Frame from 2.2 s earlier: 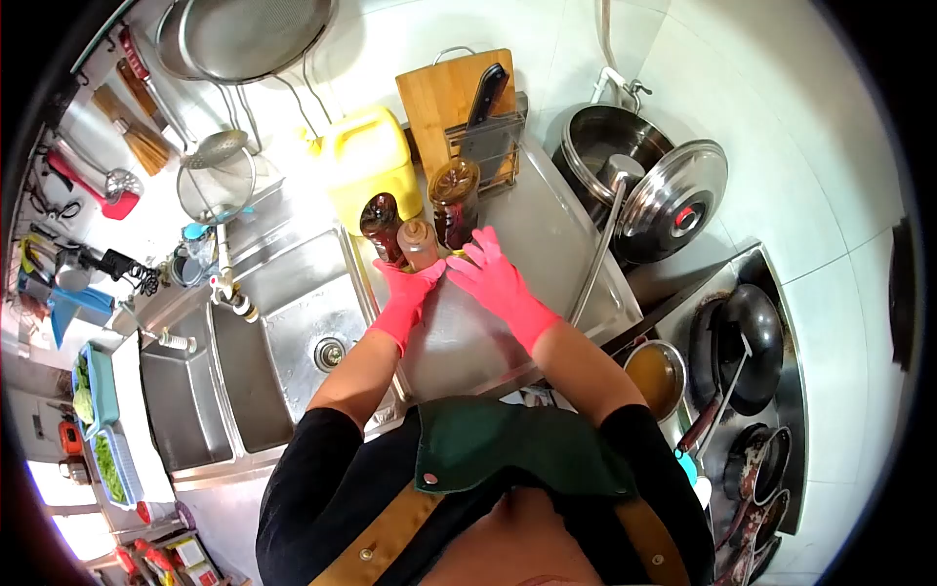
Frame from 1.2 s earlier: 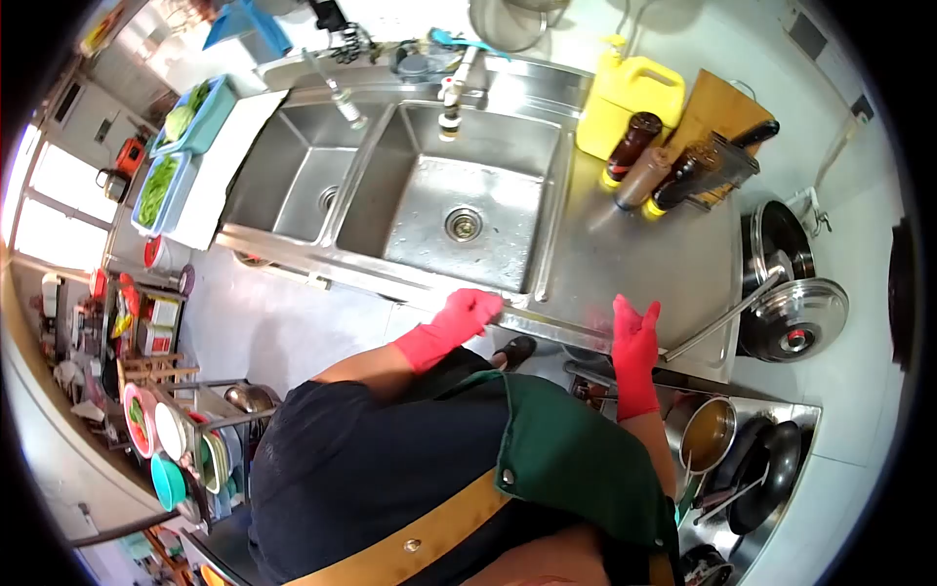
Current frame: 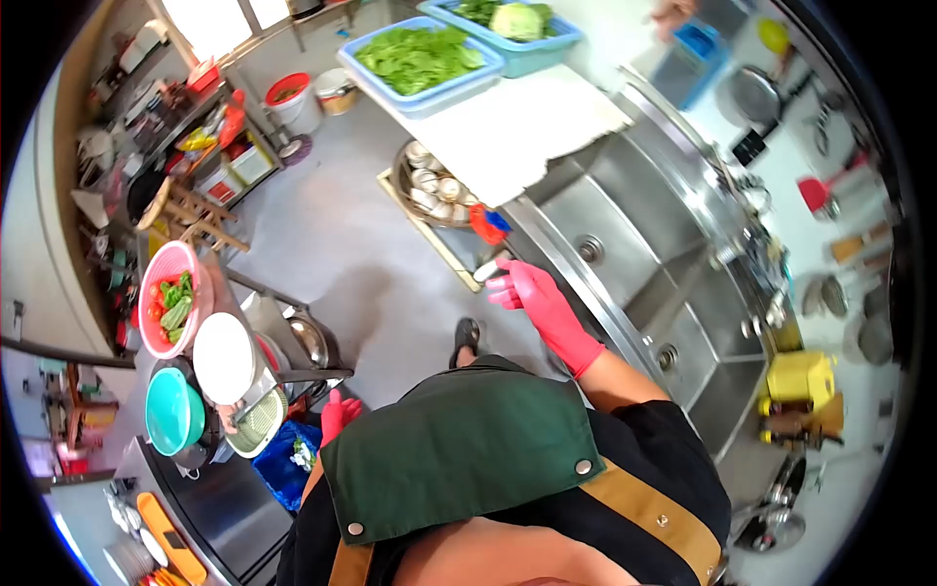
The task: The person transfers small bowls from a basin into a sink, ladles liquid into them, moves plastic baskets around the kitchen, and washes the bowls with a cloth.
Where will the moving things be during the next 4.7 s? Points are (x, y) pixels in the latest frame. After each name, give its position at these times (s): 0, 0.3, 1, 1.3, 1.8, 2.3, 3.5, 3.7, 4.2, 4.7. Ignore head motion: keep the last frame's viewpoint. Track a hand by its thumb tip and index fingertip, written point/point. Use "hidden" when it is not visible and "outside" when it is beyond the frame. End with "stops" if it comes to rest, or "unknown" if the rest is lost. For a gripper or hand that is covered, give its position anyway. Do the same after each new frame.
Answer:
stack of white bowls with green scraps: hidden hidden (416, 151) (416, 151) (415, 152) (415, 154) (367, 180) (370, 186) (359, 193) (344, 192)
left hand: (330, 390)/(344, 394) (302, 322)/(310, 336) (297, 207)/(305, 222) (313, 218)/(321, 229) (313, 235)/(313, 244) (322, 231)/(320, 240) (350, 174)/(367, 171) (351, 179)/(369, 177) (340, 191)/(357, 186) (326, 188)/(345, 184)
right hand: (520, 266)/(500, 265) (363, 182)/(360, 198) (371, 175)/(380, 189) (400, 165)/(403, 177) (414, 165)/(424, 147) (413, 149)/(421, 149) (381, 160)/(381, 167) (415, 171)/(405, 167) (424, 186)/(423, 177) (428, 172)/(434, 169)

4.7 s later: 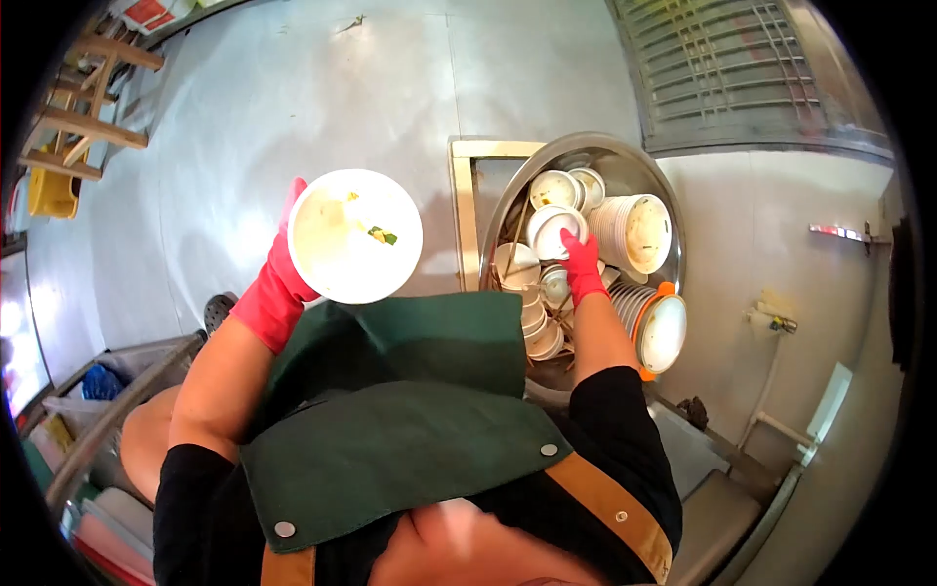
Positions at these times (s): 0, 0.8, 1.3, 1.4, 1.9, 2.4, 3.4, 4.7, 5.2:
stack of white bowls with green scraps: (354, 236) hidden hidden hidden hidden outside outside hidden hidden
short stack of white bowls: (556, 233) (267, 570) hidden hidden outside outside stops
right hand: (562, 229)/(572, 222) outside/(308, 520) unknown

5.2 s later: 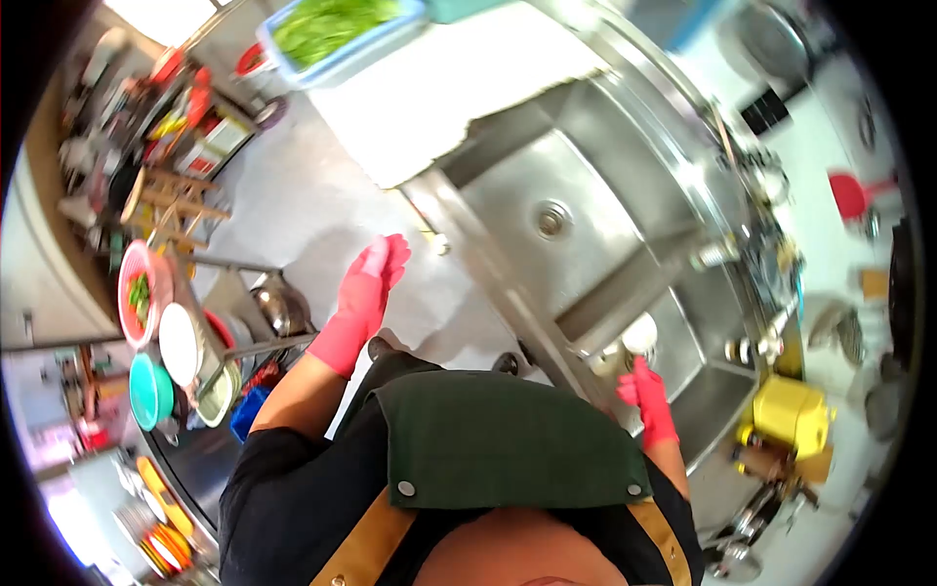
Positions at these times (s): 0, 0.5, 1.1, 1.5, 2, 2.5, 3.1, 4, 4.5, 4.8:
tall stack of white bowls: hidden (398, 156) (398, 156) (398, 156) (401, 150) (361, 126) (323, 154) (299, 166) (306, 169) (316, 170)
few nested white bowls: hidden hidden (392, 160) (392, 160) (392, 160) (392, 160) (392, 160) (399, 162) (387, 146) (381, 123)
left hand: (378, 238)/(398, 239) (225, 228)/(251, 226) (265, 193)/(282, 192) (287, 179)/(299, 183) (296, 178)/(305, 183) (322, 128)/(340, 133) (306, 145)/(330, 141) (292, 159)/(308, 153) (290, 164)/(314, 156) (298, 166)/(319, 159)
right hand: (641, 356)/(626, 379) (264, 241)/(274, 254) (367, 165)/(378, 168) (392, 156)/(400, 167) (399, 154)/(401, 161) (362, 130)/(364, 125) (425, 156)/(435, 163) (410, 171)/(424, 170) (406, 145)/(413, 149) (399, 119)/(407, 121)

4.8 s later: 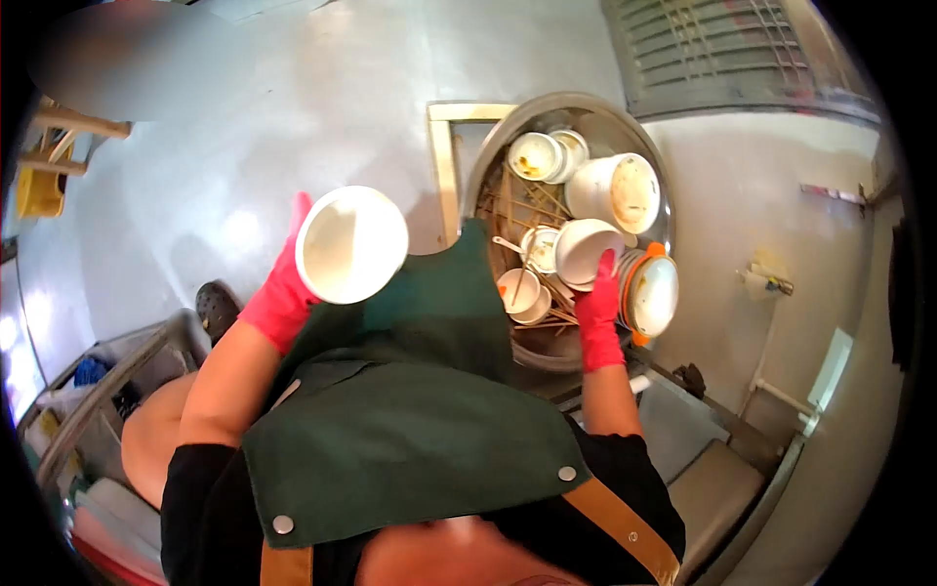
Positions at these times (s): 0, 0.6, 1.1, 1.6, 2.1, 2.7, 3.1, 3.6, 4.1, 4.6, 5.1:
tall stack of white bowls: (351, 245) (374, 275) (379, 294) (386, 275) (379, 273) (340, 262) (334, 245) (140, 499) hidden hidden outside
few nested white bowls: (589, 253) (353, 292) (359, 308) (365, 288) (384, 273) (349, 262) (322, 235) hidden hidden hidden outside
white bowls with orange scrap: (523, 294) (523, 294) (523, 294) (523, 294) (523, 294) (524, 296) (589, 341) (503, 346) hidden outside outside
left hand: (299, 192)/(371, 200) (318, 216)/(391, 225) (345, 216)/(402, 230) (333, 206)/(404, 217) (331, 208)/(405, 224) (331, 217)/(386, 214) (277, 165)/(362, 185) unknown
right hand: (606, 252)/(598, 242) (384, 241)/(389, 217) (374, 256)/(352, 216) (386, 236)/(406, 218) (554, 255)/(562, 267) (530, 302)/(540, 294) (581, 351)/(579, 353) (480, 327)/(479, 313) unknown

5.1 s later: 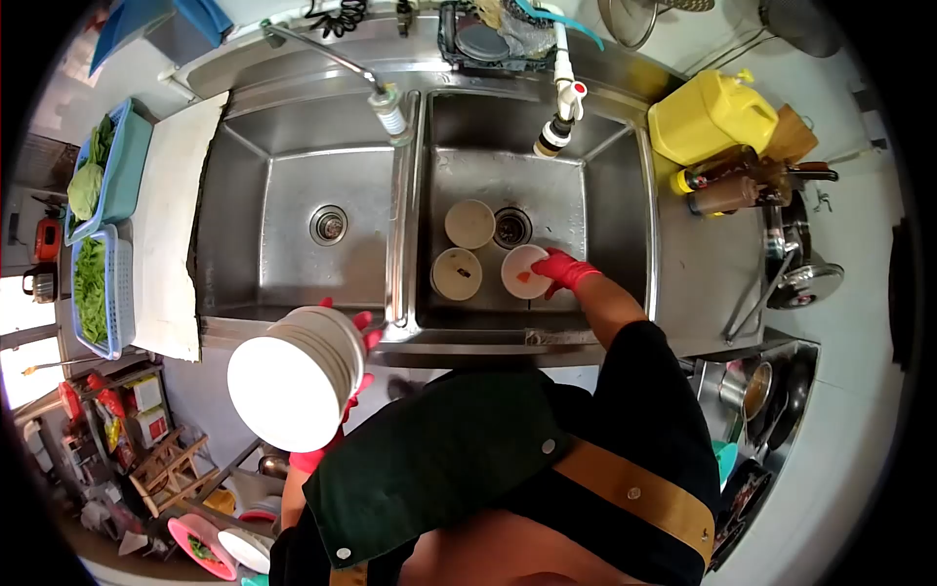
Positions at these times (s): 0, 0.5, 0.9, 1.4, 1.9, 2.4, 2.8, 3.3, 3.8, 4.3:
tall stack of white bowls: (297, 378) (429, 303) (560, 267) (567, 267) (566, 281) (528, 304) hidden hidden hidden hidden
few nested white bowls: (286, 391) (437, 307) (572, 270) (569, 265) (568, 280) hidden hidden hidden hidden hidden
white bowls with orange scrap: (527, 271) (506, 278) (505, 276) (504, 274) (504, 274) (504, 274) hidden hidden hidden hidden
left hand: (286, 347)/(330, 303) (384, 242)/(456, 229) (526, 217)/(551, 232) (552, 233)/(570, 248) (560, 242)/(566, 262) (374, 299)/(398, 286) (243, 488)/(247, 472) (194, 487)/(195, 479) (163, 431)/(164, 413) (198, 380)/(205, 371)
right hand: (533, 268)/(536, 259) (516, 265)/(521, 248) (597, 221)/(558, 221) (582, 233)/(561, 241) (582, 251)/(563, 262) (526, 238)/(517, 229) (189, 436)/(183, 414) (166, 476)/(164, 470) (187, 355)/(193, 349) (240, 289)/(238, 278)

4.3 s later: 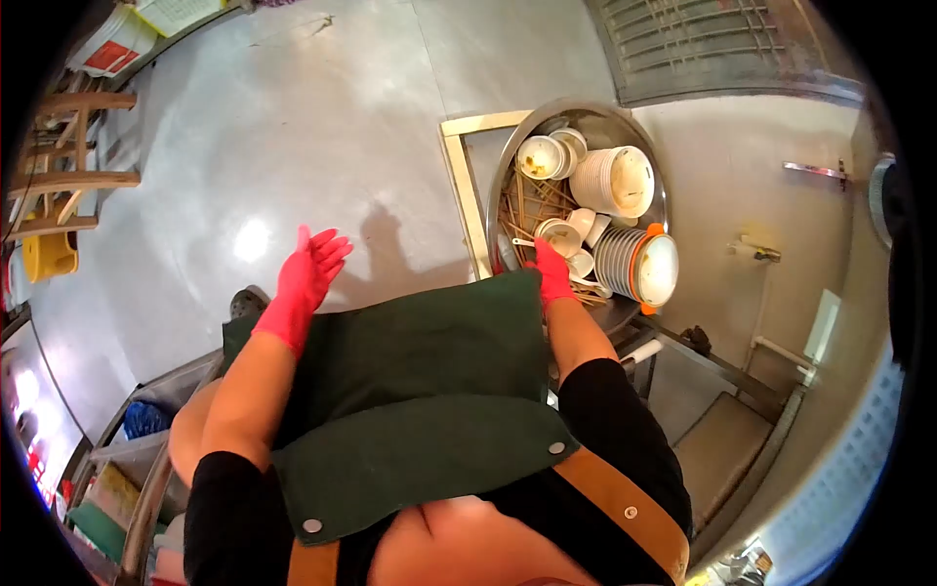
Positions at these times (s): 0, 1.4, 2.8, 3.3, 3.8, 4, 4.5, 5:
white bowls with sauce stain: (558, 237) (545, 249) (514, 205) (477, 211) (496, 219) (483, 219) (442, 224) (442, 234)
small white bowl: (580, 264) hidden (573, 261) (551, 242) (506, 217) (481, 217) (440, 222) (440, 233)
small white bowl: (597, 229) (597, 229) (597, 229) (597, 229) (597, 229) (592, 228) (580, 228) (564, 215)
left hand: (303, 225)/(336, 231) (365, 253)/(360, 253) (473, 155)/(514, 174) (434, 168)/(477, 182) (457, 169)/(500, 188) (441, 172)/(487, 189) (400, 177)/(457, 191) (403, 188)/(461, 204)
right hand: (525, 258)/(535, 238) (553, 243)/(551, 244) (577, 265)/(566, 268) (549, 250)/(544, 245) (529, 209)/(532, 217) (577, 200)/(569, 206) (569, 223)/(572, 228) (560, 220)/(566, 215)

